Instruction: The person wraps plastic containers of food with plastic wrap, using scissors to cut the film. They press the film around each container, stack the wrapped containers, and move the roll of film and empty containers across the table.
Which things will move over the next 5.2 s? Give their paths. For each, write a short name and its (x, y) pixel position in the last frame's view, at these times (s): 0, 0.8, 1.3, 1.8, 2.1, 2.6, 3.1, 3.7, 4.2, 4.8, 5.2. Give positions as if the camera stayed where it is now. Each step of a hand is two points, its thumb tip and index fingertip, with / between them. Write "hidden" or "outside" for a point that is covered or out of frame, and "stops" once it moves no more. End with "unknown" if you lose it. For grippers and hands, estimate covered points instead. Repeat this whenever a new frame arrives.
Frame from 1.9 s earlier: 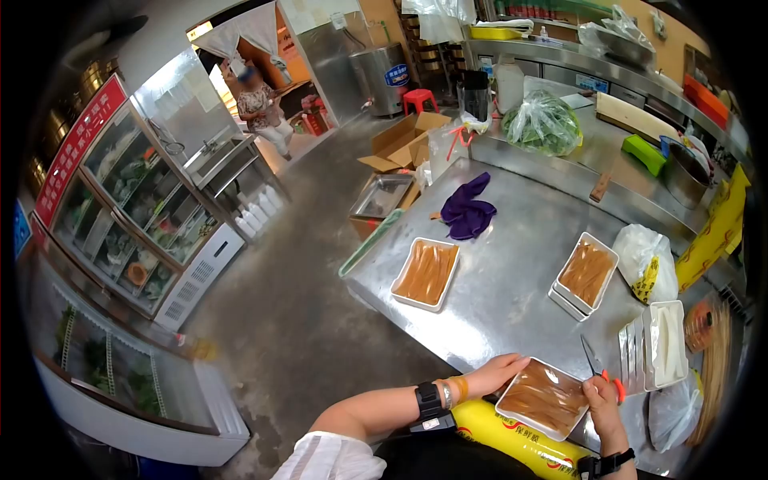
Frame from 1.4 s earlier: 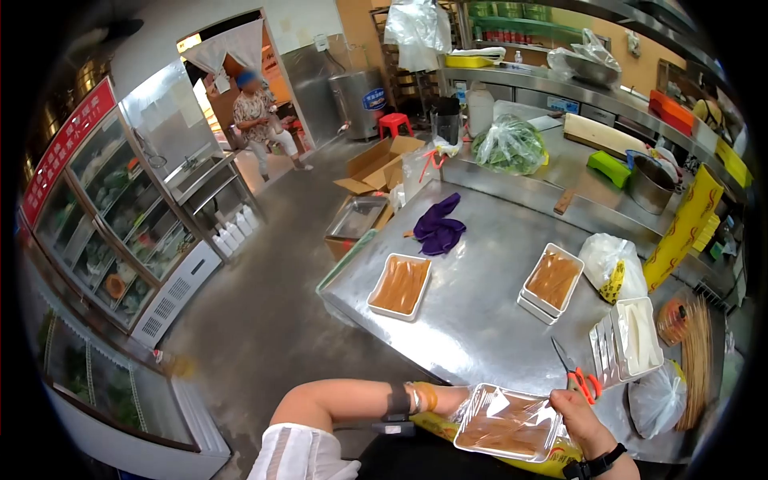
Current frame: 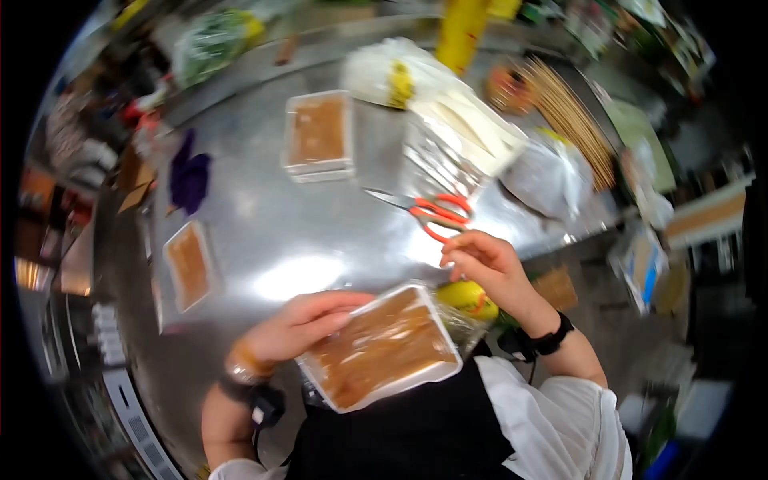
white tray of brown noodles: (379, 347) (395, 345) (396, 342) (391, 341) (389, 338) (393, 340) (394, 335) (398, 346) stops
left hand: (351, 318)/(371, 301) (358, 316)/(373, 296) (359, 313)/(371, 293) (351, 315)/(364, 294) (350, 316)/(362, 295) (353, 316)/(364, 294) (355, 312)/(368, 290) (382, 335)/(394, 264) (397, 330)/(402, 260) (390, 331)/(402, 271) (393, 334)/(395, 261)
right hand: (454, 257)/(444, 253) (468, 243)/(465, 233) (448, 267)/(446, 258) (450, 271)/(440, 276) (470, 256)/(468, 265) (462, 257)/(452, 260) (435, 240)/(432, 253) (386, 312)/(370, 326) (415, 278)/(425, 291) (410, 282)/(408, 300) (425, 273)/(430, 276)

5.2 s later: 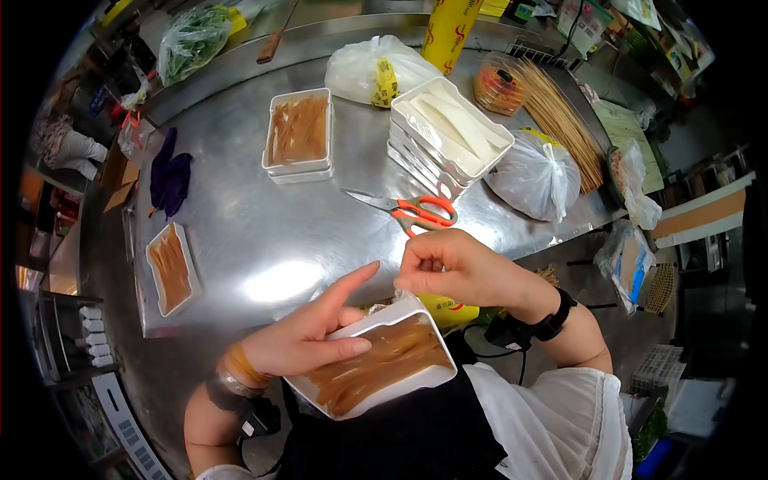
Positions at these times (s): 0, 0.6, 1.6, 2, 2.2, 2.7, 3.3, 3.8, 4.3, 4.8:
white tray of brown noodles: (373, 359) (362, 367) (367, 344) (362, 340) (361, 337) (358, 342) (355, 348) (359, 345) (360, 344) (344, 349)
left hand: (368, 349)/(371, 271) (367, 337)/(386, 316) (250, 318)/(252, 296) (275, 344)/(260, 328) (270, 330)/(263, 319) (257, 327)/(280, 334) (264, 313)/(274, 319) (251, 307)/(257, 309) (278, 365)/(291, 354) (281, 323)/(294, 325)
right hand: (401, 284)/(408, 286) (403, 309)/(382, 279) (408, 277)/(390, 290) (398, 274)/(380, 286) (398, 273)/(380, 285) (399, 280)/(383, 288) (396, 291)/(383, 293) (398, 284)/(384, 293) (397, 284)/(382, 294) (391, 287)/(376, 293)

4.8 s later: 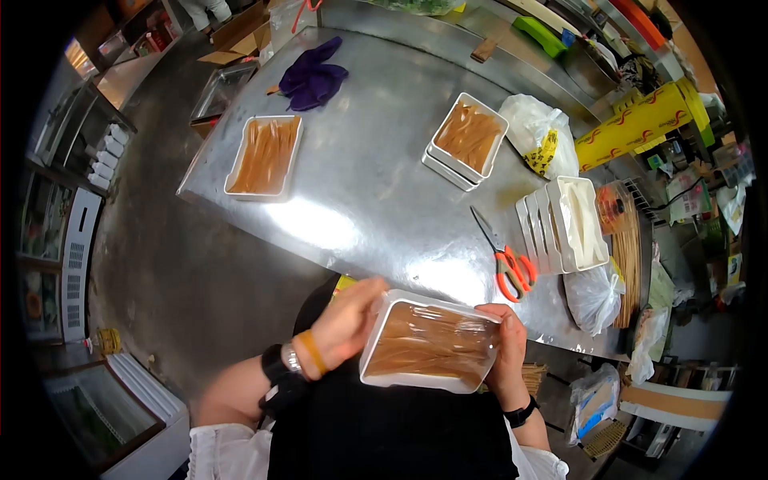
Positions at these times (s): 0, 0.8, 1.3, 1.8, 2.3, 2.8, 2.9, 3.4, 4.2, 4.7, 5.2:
white tray of brown noodles: (431, 342) (434, 332) (437, 332) (432, 340) (437, 345) (444, 341) (452, 330) (487, 266) (493, 248) (507, 202) (409, 183)
orange-handled scissors: (506, 258) (506, 258) (506, 258) (506, 258) (506, 260) (499, 264) (501, 267) (552, 386) (444, 338) (381, 309) (465, 243)
left hand: (381, 286)/(394, 296) (362, 271)/(371, 253) (416, 290)/(422, 266) (408, 293)/(424, 292) (407, 300)/(420, 305) (411, 288)/(423, 298) (413, 274)/(421, 283) (461, 193)/(468, 213) (458, 172)/(474, 190) (429, 126)/(466, 151) (344, 131)/(389, 148)
right hand: (508, 315)/(480, 311) (496, 312)/(476, 307) (506, 310)/(486, 301) (500, 310)/(476, 307) (534, 293)/(526, 284) (510, 295)/(518, 266) (507, 306)/(510, 277) (548, 396)/(568, 363) (457, 367)/(468, 328) (388, 315)/(395, 289) (479, 274)/(469, 259)

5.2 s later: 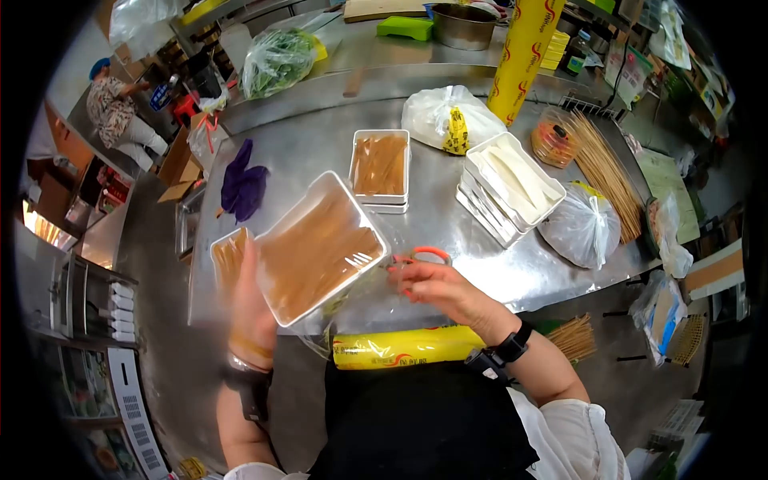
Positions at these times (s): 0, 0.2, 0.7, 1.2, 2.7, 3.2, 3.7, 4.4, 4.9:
white tray of brown noodles: (318, 248) (314, 256) (357, 371) (373, 385) (388, 359) (424, 281) (448, 274) (439, 377) (432, 376)
orange-handled scissors: (414, 260) (410, 262) (397, 268) stops
left hand: (250, 240)/(290, 231) (243, 251)/(281, 240) (285, 332)/(303, 330) (318, 338)/(333, 334) (352, 322)/(365, 317) (312, 315)/(329, 293) (340, 329)/(347, 324) (388, 337)/(390, 340) (421, 344)/(427, 342)
right hand: (413, 288)/(401, 280) (408, 290)/(405, 288) (431, 311)/(434, 305) (395, 351)/(390, 349) (412, 322)/(424, 321) (455, 246)/(464, 270) (473, 234)/(474, 265) (439, 332)/(457, 339) (436, 338)/(455, 346)

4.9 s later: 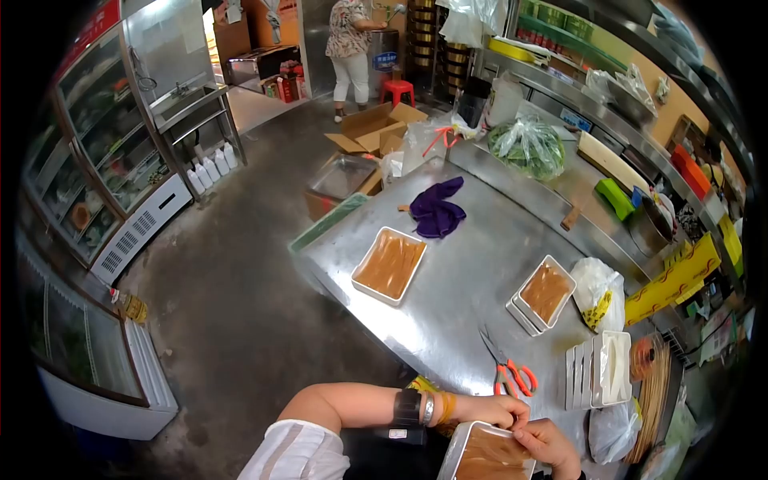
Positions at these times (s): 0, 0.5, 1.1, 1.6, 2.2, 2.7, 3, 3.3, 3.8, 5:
white tray of brown noodles: (490, 456) (505, 435) (480, 441) (478, 441) (622, 366) (623, 359) (589, 294) (559, 282) stops
white tray of brown noodles: (389, 265) (389, 265) (389, 265) (389, 265) (389, 265) (389, 265) (389, 265) (389, 265) (389, 265) (504, 380)
orange-handled scissors: (508, 367) (508, 367) (508, 367) (508, 367) (508, 367) (508, 367) (508, 367) (508, 367) (508, 367) (560, 394)
left hand: (509, 431)/(513, 432) (498, 401)/(495, 393) (498, 405)/(485, 422) (529, 397)/(528, 403) (424, 340)/(429, 342) (390, 330)/(395, 331) (432, 339)/(433, 339) (434, 337)/(438, 336) (434, 338)/(438, 336) (487, 396)/(534, 371)
right hand: (516, 433)/(514, 447) (541, 417)/(537, 435) (518, 426)/(518, 431) (517, 420)/(520, 418) (648, 372)/(639, 374) (649, 362)/(640, 365) (611, 316)/(599, 312) (578, 300)/(568, 299) (562, 310)/(560, 315) (552, 416)/(569, 400)

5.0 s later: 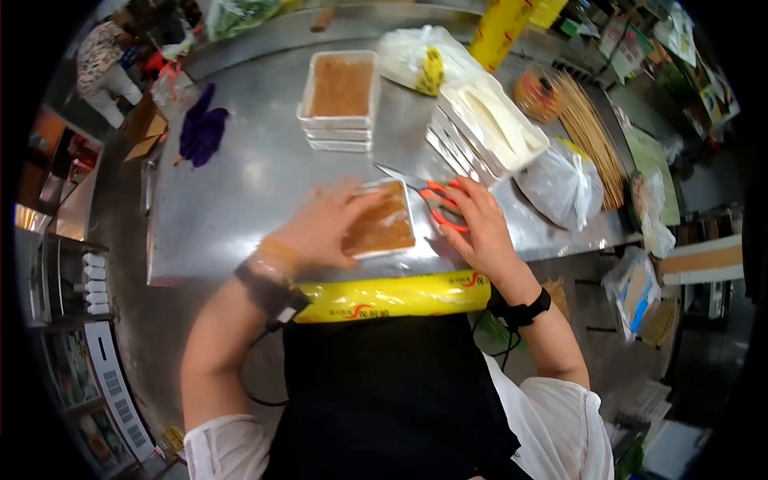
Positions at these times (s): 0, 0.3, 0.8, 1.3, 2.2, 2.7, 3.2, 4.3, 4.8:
white tray of brown noodles: (367, 221) (359, 215) (359, 215) (359, 215) (359, 215) (359, 215) (359, 215) (373, 284) (374, 280)
yellow roll of plastic wrap: (390, 296) (392, 296) (390, 298) (386, 295) (377, 311) (377, 297) stops
left hand: (354, 256)/(378, 192) (295, 282)/(294, 278) (390, 316)/(396, 299) (346, 322)/(341, 315) (273, 356)/(271, 350) (225, 275)/(229, 284) (310, 171)/(297, 181) (316, 269)/(327, 274) (318, 266)/(320, 267)
right hand: (448, 225)/(451, 194) (471, 313)/(478, 293) (453, 332)/(454, 325) (443, 325)/(453, 323) (491, 344)/(504, 342) (494, 257)/(502, 244) (405, 158)/(410, 160) (414, 239)/(406, 244) (406, 234)/(407, 247)

